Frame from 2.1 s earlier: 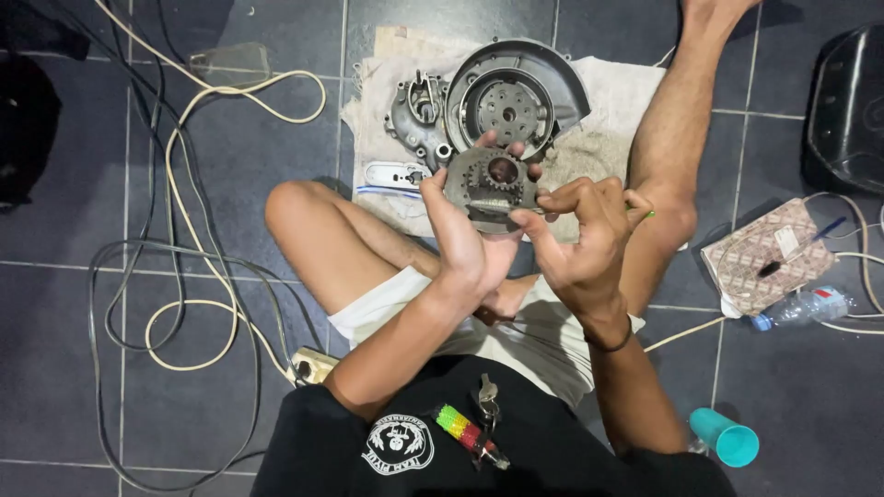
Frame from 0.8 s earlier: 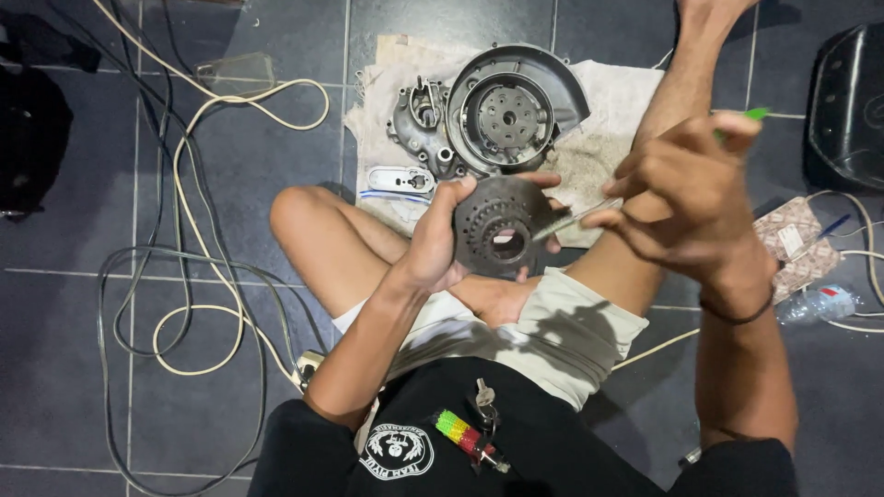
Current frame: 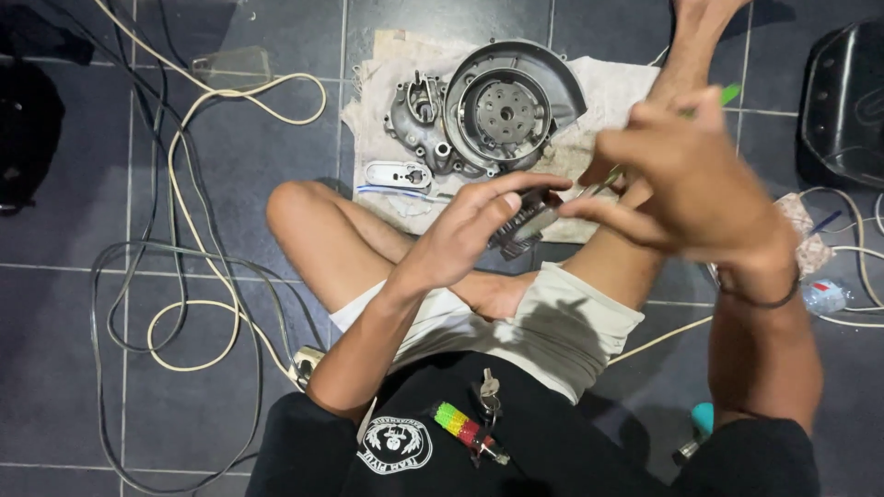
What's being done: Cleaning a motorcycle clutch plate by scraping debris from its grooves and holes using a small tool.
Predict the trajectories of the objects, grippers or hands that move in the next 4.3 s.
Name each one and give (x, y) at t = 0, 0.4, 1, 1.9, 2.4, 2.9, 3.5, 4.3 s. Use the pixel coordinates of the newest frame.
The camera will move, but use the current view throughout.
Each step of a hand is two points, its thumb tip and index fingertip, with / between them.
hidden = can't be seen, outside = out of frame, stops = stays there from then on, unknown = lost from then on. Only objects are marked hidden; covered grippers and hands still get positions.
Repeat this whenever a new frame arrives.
round metal clutch plate with gear hub: (526, 221) (521, 217) (512, 209) (494, 208) (456, 168) (456, 174) (465, 178) (471, 182)
green-handled toothbrush: (608, 179) (597, 181) (573, 190) (556, 208) (516, 215) (504, 218) (510, 229) (536, 229)
left hand: (516, 204)/(560, 185) (526, 201)/(559, 172) (490, 199)/(547, 158) (477, 184)/(547, 163) (406, 151)/(467, 103) (406, 156)/(446, 119) (418, 149)/(460, 120) (425, 138)/(478, 125)
right hand: (564, 220)/(602, 190) (550, 233)/(579, 197) (538, 211)/(558, 191) (535, 203)/(544, 203) (520, 225)/(509, 234) (497, 217)/(503, 216) (502, 228)/(510, 230) (534, 232)/(539, 230)

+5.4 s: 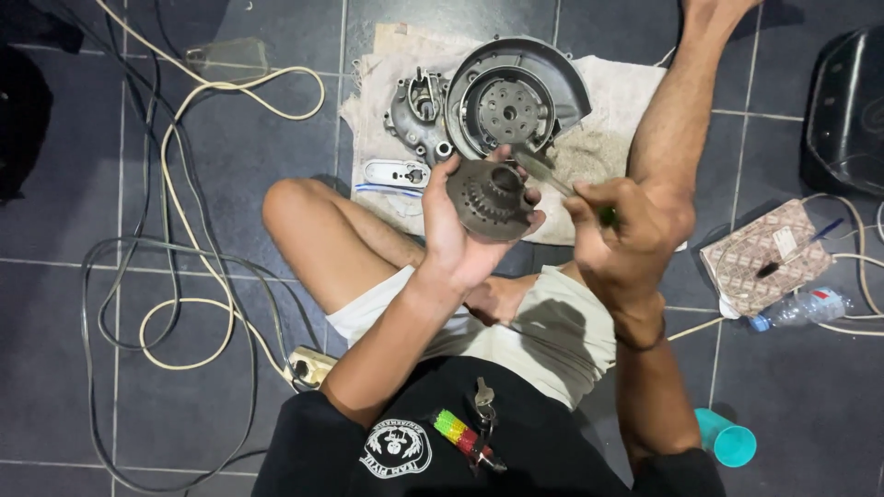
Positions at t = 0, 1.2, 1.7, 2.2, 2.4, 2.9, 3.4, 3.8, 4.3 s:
round metal clutch plate with gear hub: (490, 199) (470, 174) (471, 179) stops
green-handled toothbrush: (569, 191) (543, 247) (559, 227) (571, 225) (577, 236) (560, 257) (538, 263) (556, 226) (553, 227)
left hand: (454, 155)/(502, 146) (427, 138)/(483, 99) (428, 141)/(484, 104) (426, 140)/(489, 103) (425, 140)/(489, 101) (426, 139)/(491, 100) (425, 140)/(484, 104) (420, 142)/(471, 106) (422, 149)/(469, 117)
right hand: (566, 194)/(584, 192) (544, 257)/(549, 250) (569, 237)/(577, 237) (576, 234)/(588, 230) (579, 238)/(598, 246) (560, 254)/(568, 256) (535, 268)/(548, 268) (562, 238)/(573, 245) (560, 238)/(566, 233)

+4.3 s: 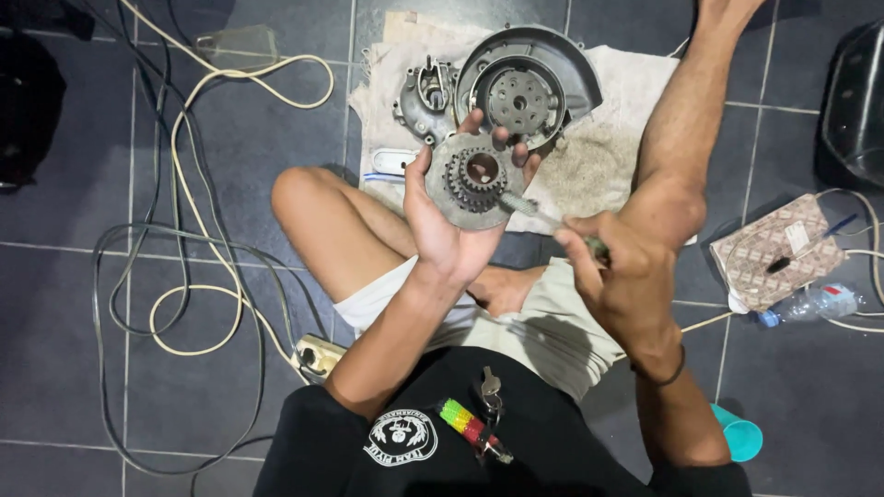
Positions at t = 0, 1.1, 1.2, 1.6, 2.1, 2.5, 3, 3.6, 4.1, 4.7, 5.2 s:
round metal clutch plate with gear hub: (474, 181) (505, 190) (492, 184) (475, 178) (507, 184) (487, 183) (477, 179) (482, 197) (508, 212) (531, 224) (535, 230)
green-handled toothbrush: (559, 225) (522, 248) (534, 249) (539, 257) (524, 243) (566, 247) (558, 238) (588, 186) (591, 160) (609, 150) (612, 147)
left hand: (429, 146)/(476, 114) (460, 152)/(521, 119) (443, 143)/(499, 108) (428, 139)/(482, 104) (461, 147)/(530, 115) (438, 145)/(500, 110) (427, 150)/(479, 103) (436, 154)/(509, 135) (475, 161)/(544, 166) (510, 170)/(576, 183) (518, 176)/(580, 187)
right hand: (567, 236)/(572, 232) (524, 263)/(535, 254) (539, 263)/(549, 255) (539, 271)/(546, 262) (527, 258)/(534, 247) (570, 260)/(579, 252) (559, 250)/(568, 246) (609, 204)/(599, 176) (598, 164)/(594, 159) (568, 180)/(611, 159) (584, 169)/(622, 146)

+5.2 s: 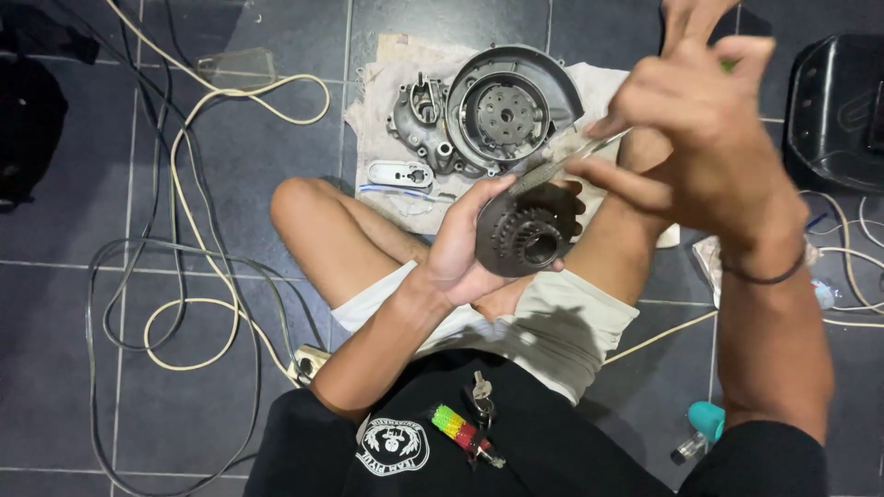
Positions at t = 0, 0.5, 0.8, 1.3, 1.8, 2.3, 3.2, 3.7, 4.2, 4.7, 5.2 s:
green-handled toothbrush: (594, 146) (590, 151) (586, 160) (597, 153) (606, 126) (609, 129) (568, 187) (575, 180) (581, 174) (590, 160) (597, 156)
left hand: (506, 178)/(566, 186) (503, 185)/(574, 194) (499, 183)/(560, 205) (505, 177)/(567, 196) (511, 157)/(579, 170) (511, 162)/(578, 176) (506, 170)/(553, 184) (507, 186)/(541, 197) (517, 186)/(563, 191) (508, 186)/(563, 192) (510, 184)/(569, 191)
right hand: (569, 167)/(604, 144) (562, 182)/(598, 153) (552, 196)/(578, 167) (566, 184)/(597, 161) (580, 155)/(618, 134) (575, 164)/(611, 141) (530, 220)/(564, 201) (537, 205)/(572, 182) (538, 214)/(579, 185) (543, 204)/(597, 157) (556, 206)/(608, 160)

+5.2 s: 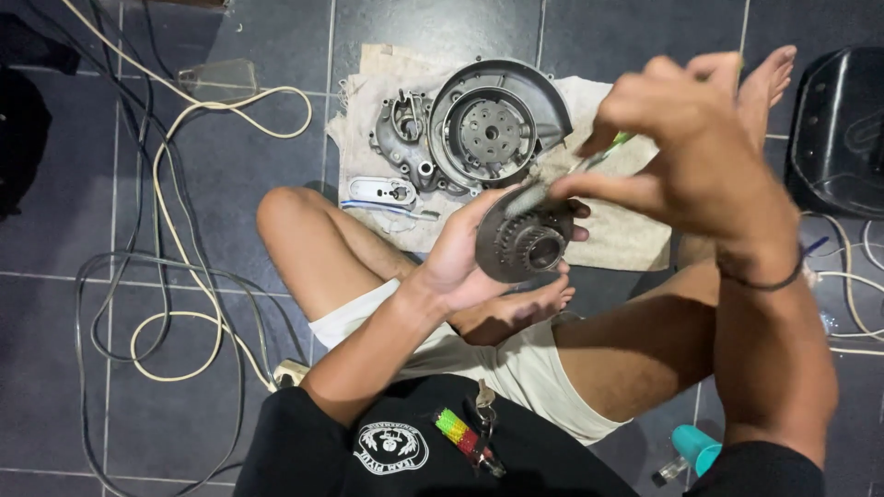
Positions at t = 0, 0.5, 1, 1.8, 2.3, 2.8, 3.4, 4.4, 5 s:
round metal clutch plate with gear hub: (524, 233) (520, 233) (504, 229) (489, 194) (486, 190) (477, 183) (479, 187) (471, 178) (480, 180)
green-handled toothbrush: (594, 157) (596, 155) (627, 158) (563, 207) (571, 202) (582, 190) (567, 210) (557, 186) (566, 174)
left hand: (509, 187)/(567, 193) (505, 187)/(565, 186) (471, 167)/(549, 180) (453, 147)/(514, 135) (443, 143)/(506, 126) (426, 141)/(482, 119) (429, 148)/(477, 124) (425, 147)/(462, 128) (439, 145)/(480, 129)
right hand: (555, 206)/(605, 161) (558, 195)/(608, 158) (590, 190)/(639, 162) (531, 251)/(551, 202) (529, 246)/(565, 211) (541, 225)/(585, 169) (523, 242)/(570, 214) (503, 206)/(548, 192) (512, 186)/(567, 177)

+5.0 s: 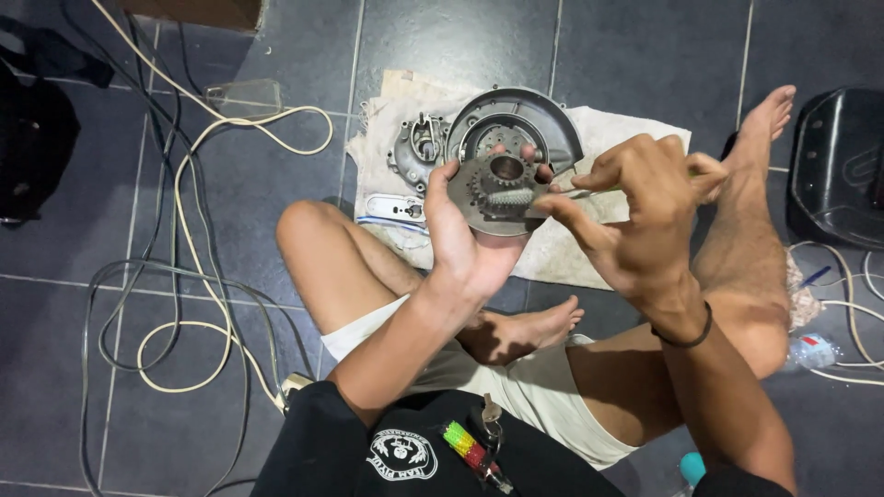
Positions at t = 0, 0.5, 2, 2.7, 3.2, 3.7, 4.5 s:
green-handled toothbrush: (580, 192) (596, 182) (574, 227) (593, 204) (592, 209) (574, 218) (583, 210)
left hand: (458, 160)/(498, 147) (460, 155)/(507, 139) (451, 150)/(502, 128) (436, 149)/(486, 124) (445, 154)/(493, 132) (451, 161)/(499, 138) (450, 160)/(496, 139)
right hand: (528, 201)/(580, 195) (540, 192)/(594, 181) (531, 248)/(570, 229) (551, 218)/(603, 195) (544, 223)/(606, 195) (529, 245)/(577, 221) (542, 233)/(589, 213)

